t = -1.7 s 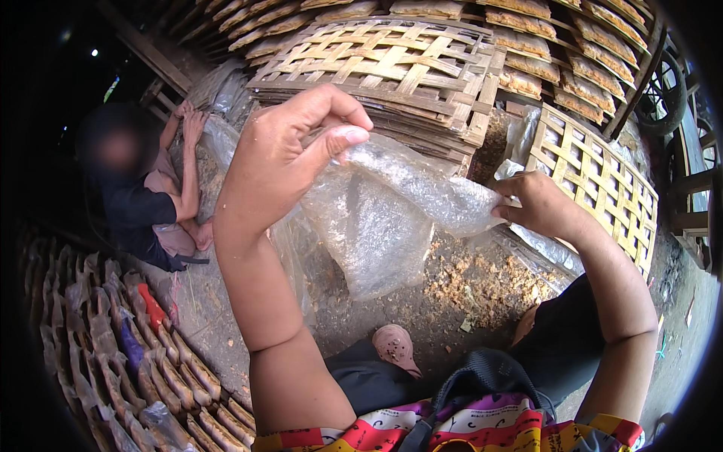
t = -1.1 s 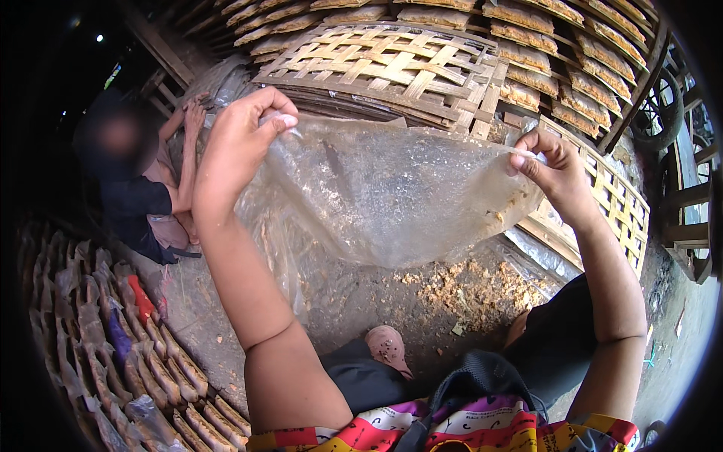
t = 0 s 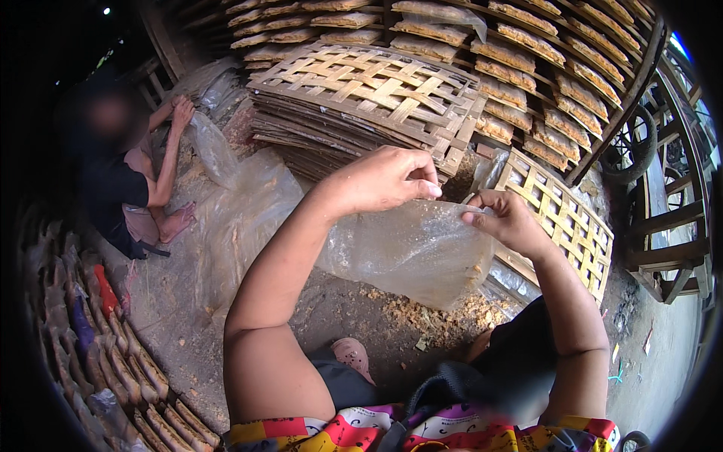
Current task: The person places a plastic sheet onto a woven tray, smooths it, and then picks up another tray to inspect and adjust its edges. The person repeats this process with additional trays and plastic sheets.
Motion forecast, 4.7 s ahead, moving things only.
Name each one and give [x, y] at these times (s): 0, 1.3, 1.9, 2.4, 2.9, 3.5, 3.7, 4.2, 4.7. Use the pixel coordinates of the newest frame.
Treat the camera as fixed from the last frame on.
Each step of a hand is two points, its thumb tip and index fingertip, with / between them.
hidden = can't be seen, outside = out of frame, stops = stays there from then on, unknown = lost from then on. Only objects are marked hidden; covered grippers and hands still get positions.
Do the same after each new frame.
translucent plastic sheet: [412, 249] [434, 270] [412, 267] [422, 263] [410, 255] [409, 259] [412, 257] [408, 237] [400, 196]
left hand: [436, 193]/[429, 183] [474, 255]/[488, 209] [455, 218]/[463, 198] [477, 209]/[464, 203] [459, 186]/[454, 187] [477, 183]/[459, 169] [479, 172]/[457, 162] [463, 151]/[437, 150] [372, 91]/[356, 108]
right hand: [464, 220]/[466, 219] [478, 244]/[479, 226] [485, 236]/[490, 204] [477, 214]/[472, 209] [470, 226]/[466, 227] [458, 239]/[456, 246] [459, 246]/[460, 252] [462, 240]/[452, 222] [463, 240]/[468, 242]

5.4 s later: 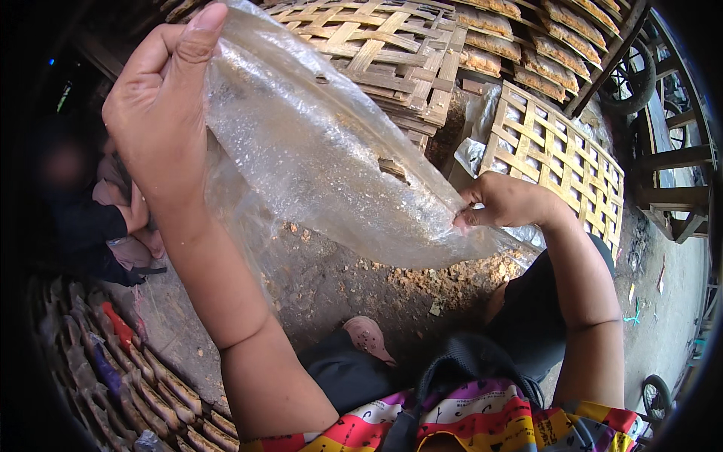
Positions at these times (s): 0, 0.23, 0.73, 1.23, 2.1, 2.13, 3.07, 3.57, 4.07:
translucent plastic sheet: [333, 158] [319, 167] [400, 239] [408, 250] [405, 242] [399, 239] [362, 206] [449, 170] [555, 161]
left hand: [209, 4]/[215, 40] [200, 65]/[200, 92] [167, 158]/[163, 141] [434, 240]/[432, 226] [417, 189]/[409, 196] [412, 187]/[406, 193] [326, 154]/[321, 163] [340, 215]/[335, 199] [466, 135]/[467, 121]
right hand: [456, 232]/[453, 224] [469, 222]/[456, 218] [459, 237]/[446, 233] [461, 242]/[465, 231] [496, 218]/[494, 210] [500, 219]/[498, 211] [499, 192]/[503, 188] [574, 111]/[561, 108] [644, 125]/[638, 118]

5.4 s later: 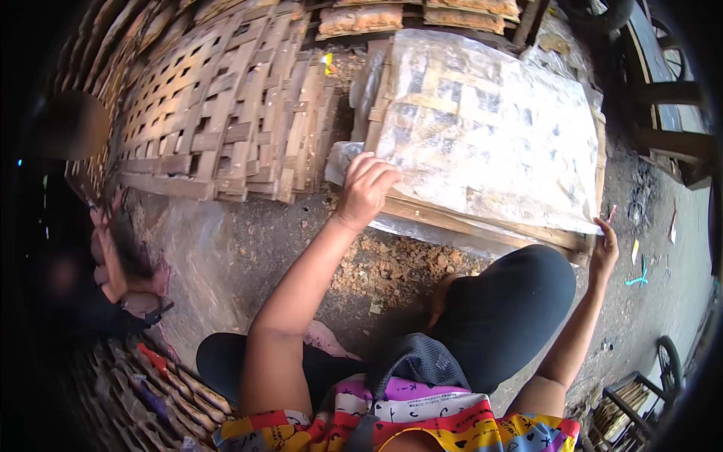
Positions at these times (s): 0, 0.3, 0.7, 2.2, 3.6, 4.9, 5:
translucent plastic sheet: [488, 136] [250, 243] [207, 314] stops
woven bamboo tray: [198, 102] [198, 102] [198, 102] [72, 107] [190, 266] [172, 281] [172, 278]
left hand: [393, 174]/[399, 177] [378, 216]/[390, 205] [321, 259]/[330, 251] [188, 232]/[176, 219] [155, 348]/[129, 339] [144, 347]/[120, 337] [144, 346]/[121, 337]
right hand: [599, 233]/[596, 218] [620, 223]/[621, 197] [316, 176]/[296, 139] unknown

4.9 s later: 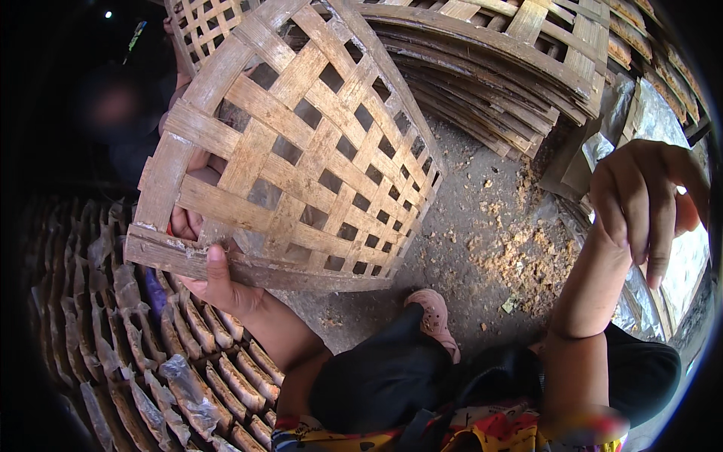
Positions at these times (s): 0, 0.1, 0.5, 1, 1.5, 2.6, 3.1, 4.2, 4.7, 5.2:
woven bamboo tray: [305, 164] [307, 159] [288, 173] [290, 149] [282, 152] [325, 158] [264, 174] [315, 147] [302, 131] [282, 155]
left hand: [215, 246]/[164, 208] [212, 244]/[165, 208] [173, 276]/[175, 184] [159, 305]/[183, 175] [185, 326]/[180, 199] [194, 319]/[185, 231] [210, 329]/[178, 234] [206, 315]/[182, 249] [202, 301]/[178, 228] unknown
right hand: [669, 224]/[673, 237] [710, 197]/[707, 224] [351, 204]/[327, 199] [273, 238]/[269, 235] [250, 263]/[262, 269] [230, 288]/[207, 264] [241, 279]/[217, 256] [222, 291]/[208, 280] [281, 241]/[277, 224] [437, 280]/[460, 261]

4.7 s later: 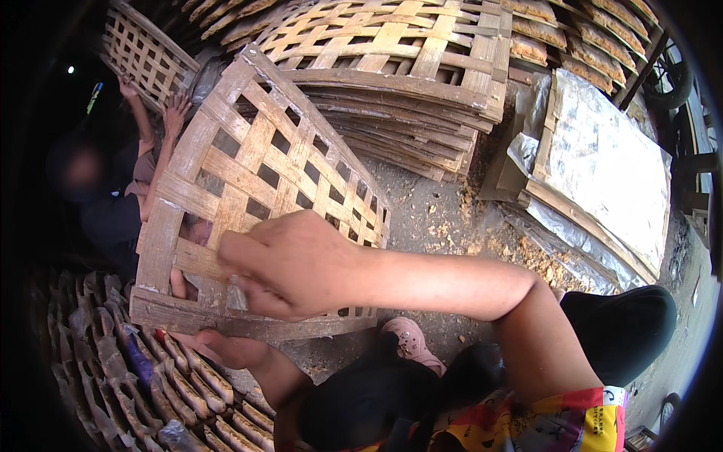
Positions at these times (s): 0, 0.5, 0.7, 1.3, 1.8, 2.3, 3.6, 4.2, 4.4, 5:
woven bamboo tray: [260, 186] [246, 209] [241, 217] [266, 225] [260, 224] [264, 228] [292, 231] [302, 228] [299, 229] [286, 228]
right hand: [255, 280]/[250, 265] [393, 291]/[409, 271] [235, 218]/[270, 200] [420, 242]/[407, 246] [318, 132]/[313, 101] [293, 107]/[301, 82] [366, 152]/[356, 96] [368, 145]/[376, 103] [350, 149]/[359, 110] [294, 109]/[293, 71]

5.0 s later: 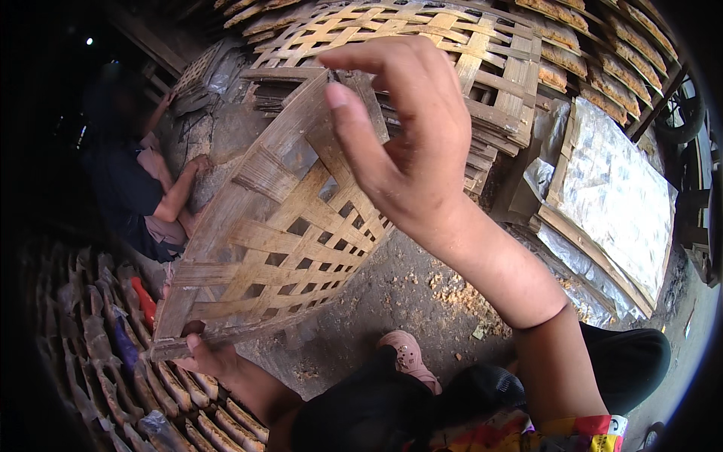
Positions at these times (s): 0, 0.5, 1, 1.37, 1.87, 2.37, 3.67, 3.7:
woven bamboo tray: [294, 232] [298, 214] [281, 229] [285, 221] [290, 217] [289, 207] [284, 240] [283, 242]
left hand: [190, 337]/[159, 307] [194, 326]/[161, 308] [196, 328]/[162, 311] [196, 328]/[165, 309] [190, 336]/[159, 317] [182, 327]/[154, 309] [181, 378]/[154, 356] [182, 378]/[154, 357]
right hand: [328, 110]/[334, 69] [276, 337]/[292, 326] [368, 167]/[373, 126] [366, 169]/[372, 122] [371, 182]/[368, 143] [375, 187]/[373, 155] [366, 198]/[365, 163] [365, 198]/[366, 165]

